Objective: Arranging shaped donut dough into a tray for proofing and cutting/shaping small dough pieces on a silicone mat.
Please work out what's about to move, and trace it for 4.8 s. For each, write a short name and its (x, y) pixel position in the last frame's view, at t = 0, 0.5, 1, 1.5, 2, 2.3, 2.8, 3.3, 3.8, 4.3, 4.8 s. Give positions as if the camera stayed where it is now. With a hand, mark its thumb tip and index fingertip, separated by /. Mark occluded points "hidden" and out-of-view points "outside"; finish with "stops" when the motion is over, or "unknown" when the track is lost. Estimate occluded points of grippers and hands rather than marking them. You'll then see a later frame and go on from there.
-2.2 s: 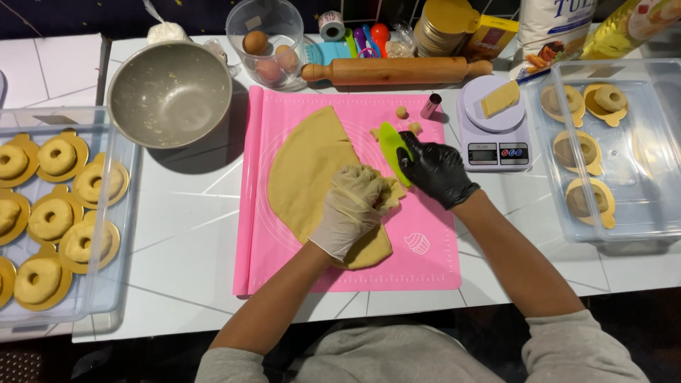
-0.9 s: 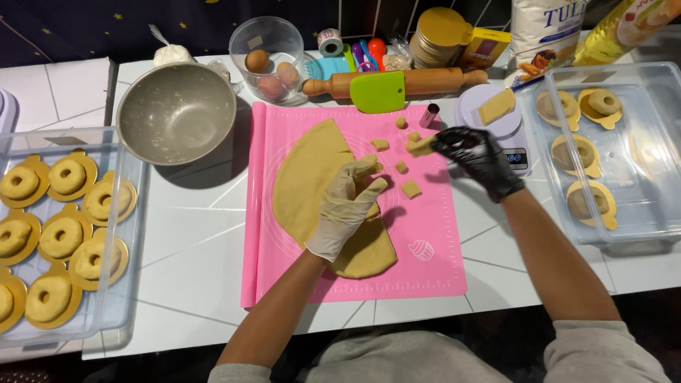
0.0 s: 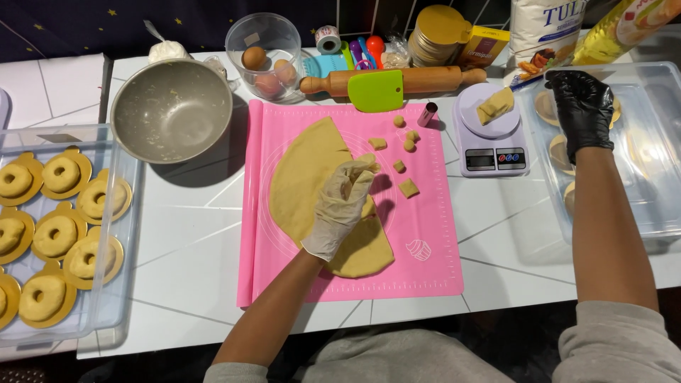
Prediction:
palm-sized portion of dough: (498, 103) (498, 103) (494, 101) (494, 90) (363, 177) (373, 189) (374, 191) (376, 196) (384, 198) (421, 186) (421, 198)
left hand: (368, 175)/(371, 164) (364, 173)/(370, 166) (365, 171)/(370, 161) (362, 172)/(373, 161) (382, 182)/(366, 159) (382, 179)/(374, 179) (384, 185)/(384, 183) (380, 184)/(384, 187) (380, 188)/(380, 191) (346, 161)/(376, 182) (329, 163)/(358, 180)
right hand: (555, 80)/(546, 80) (549, 87)/(538, 84) (484, 116)/(497, 99) (496, 94)/(503, 85) (374, 181)/(374, 169) (367, 206)/(382, 167) (379, 191)/(379, 176) (367, 200)/(373, 180) (369, 201)/(374, 171) (425, 163)/(412, 175) (412, 169)/(417, 197)

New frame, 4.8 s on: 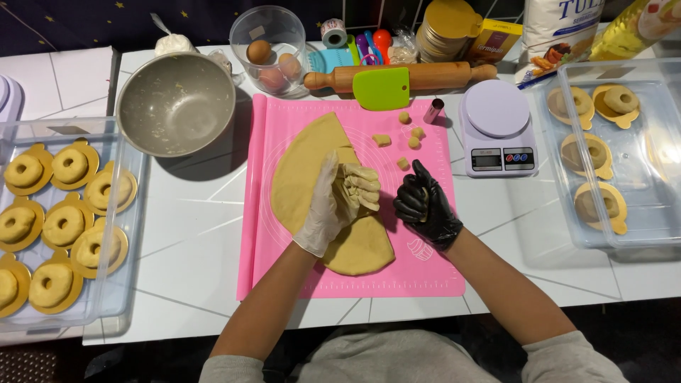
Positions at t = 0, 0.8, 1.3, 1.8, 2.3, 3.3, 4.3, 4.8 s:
palm-sized portion of dough: (424, 196) (415, 188) (418, 193) (421, 199) (414, 178) (408, 188) (416, 175) (404, 176)
left hand: (332, 159)/(361, 177) (325, 161)/(367, 160) (334, 160)/(378, 166) (335, 161)/(375, 169) (323, 156)/(367, 167) (321, 159)/(366, 162) (337, 153)/(366, 171) (341, 154)/(373, 163)
right hand: (416, 166)/(421, 195) (411, 177)/(395, 164) (424, 162)/(422, 184) (413, 171)/(395, 165) (421, 161)/(400, 151) (410, 170)/(390, 165) (425, 164)/(396, 172) (410, 177)/(387, 177)

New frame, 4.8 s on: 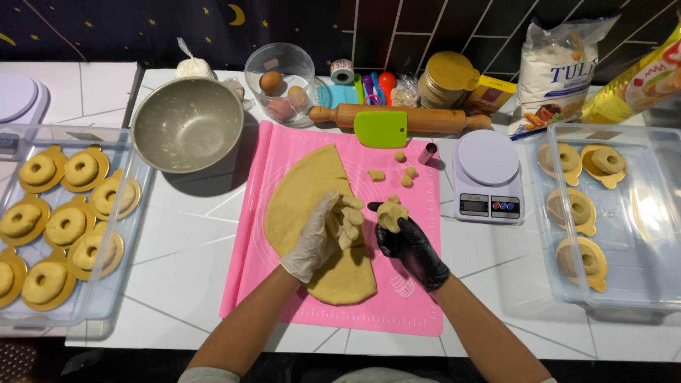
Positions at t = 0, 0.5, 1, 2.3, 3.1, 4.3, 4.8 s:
palm-sized portion of dough: (390, 215) (365, 226) (326, 221) (372, 226) (389, 236) (402, 240) (402, 237)
left hand: (332, 189)/(361, 200) (379, 223)/(383, 206) (318, 189)/(337, 218) (349, 219)/(357, 206) (315, 199)/(348, 187) (318, 190)/(346, 183) (319, 191)/(347, 183)
right hand: (396, 217)/(375, 213) (355, 242)/(370, 206) (385, 227)/(377, 223) (352, 236)/(366, 207) (398, 207)/(377, 219) (396, 219)/(379, 219) (398, 218)/(378, 217)

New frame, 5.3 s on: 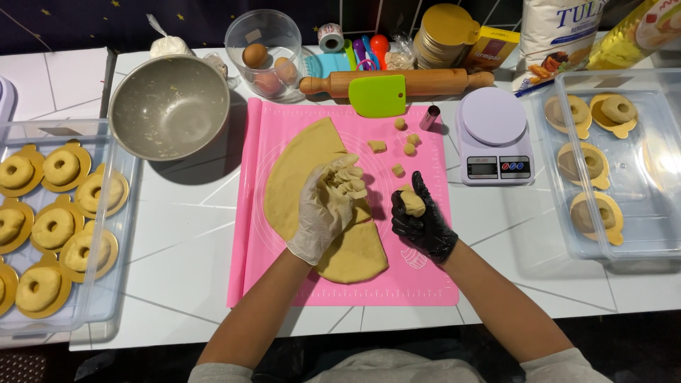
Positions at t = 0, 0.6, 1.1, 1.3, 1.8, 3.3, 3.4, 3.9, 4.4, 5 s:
palm-sized portion of dough: (413, 202) (399, 195) (395, 188) (365, 196) (345, 184) (408, 190) (409, 192) (404, 188) (410, 191) (402, 182)
tiny dough cube: (398, 169) (398, 169) (398, 169) (397, 170) (396, 172) (396, 134) stops
left hand: (320, 165)/(350, 155) (323, 166)/(352, 156) (342, 177)/(372, 171) (355, 174)/(380, 172) (331, 171)/(353, 157) (320, 162)/(360, 164) (322, 159)/(361, 160) (316, 158)/(355, 155) stops
right hand: (417, 179)/(398, 206) (400, 192)/(385, 184) (385, 199)/(391, 176) (379, 197)/(385, 167) (404, 201)/(390, 168) (408, 171)/(397, 176) (416, 162)/(400, 189) (403, 167)/(392, 169) (410, 166)/(384, 161) (400, 177)/(387, 163)

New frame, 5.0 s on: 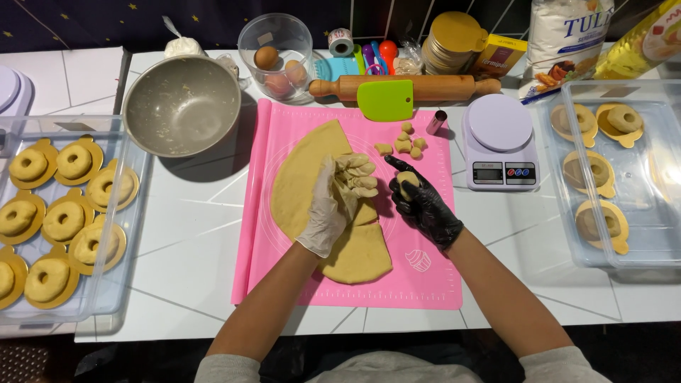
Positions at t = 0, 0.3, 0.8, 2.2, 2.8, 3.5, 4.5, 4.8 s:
palm-sized portion of dough: (408, 183) (416, 190) (415, 186) (410, 190) (404, 194) (408, 192) (411, 188) (425, 197)
right hand: (406, 178)/(393, 165) (416, 171)/(396, 184) (423, 172)/(408, 186) (403, 184)/(392, 180) (408, 176)/(387, 187) (402, 180)/(389, 182) (413, 172)/(399, 171) (429, 166)/(419, 192)

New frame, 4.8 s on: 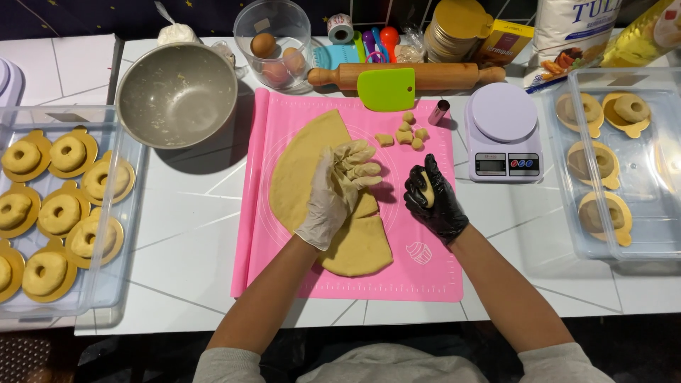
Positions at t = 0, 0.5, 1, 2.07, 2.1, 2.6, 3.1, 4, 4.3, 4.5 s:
palm-sized portion of dough: (427, 189) (425, 181) (346, 187) (346, 181) (346, 181) (342, 176) (339, 189) (345, 189) (358, 178) (367, 186)
left hand: (325, 149)/(360, 142) (349, 158)/(376, 157) (346, 160)/(368, 175) (342, 155)/(360, 160) (341, 154)/(359, 159) (333, 155)/(356, 145) (334, 152)/(345, 171) (337, 156)/(358, 159) (350, 158)/(372, 156) (353, 165)/(390, 158)
right hand: (431, 158)/(420, 185) (400, 176)/(398, 170) (397, 181)/(397, 156) (397, 176)/(387, 179) (397, 176)/(388, 179) (399, 174)/(391, 179) (399, 176)/(390, 183) (398, 185)/(391, 177) (379, 194)/(382, 179) (372, 199)/(377, 176)

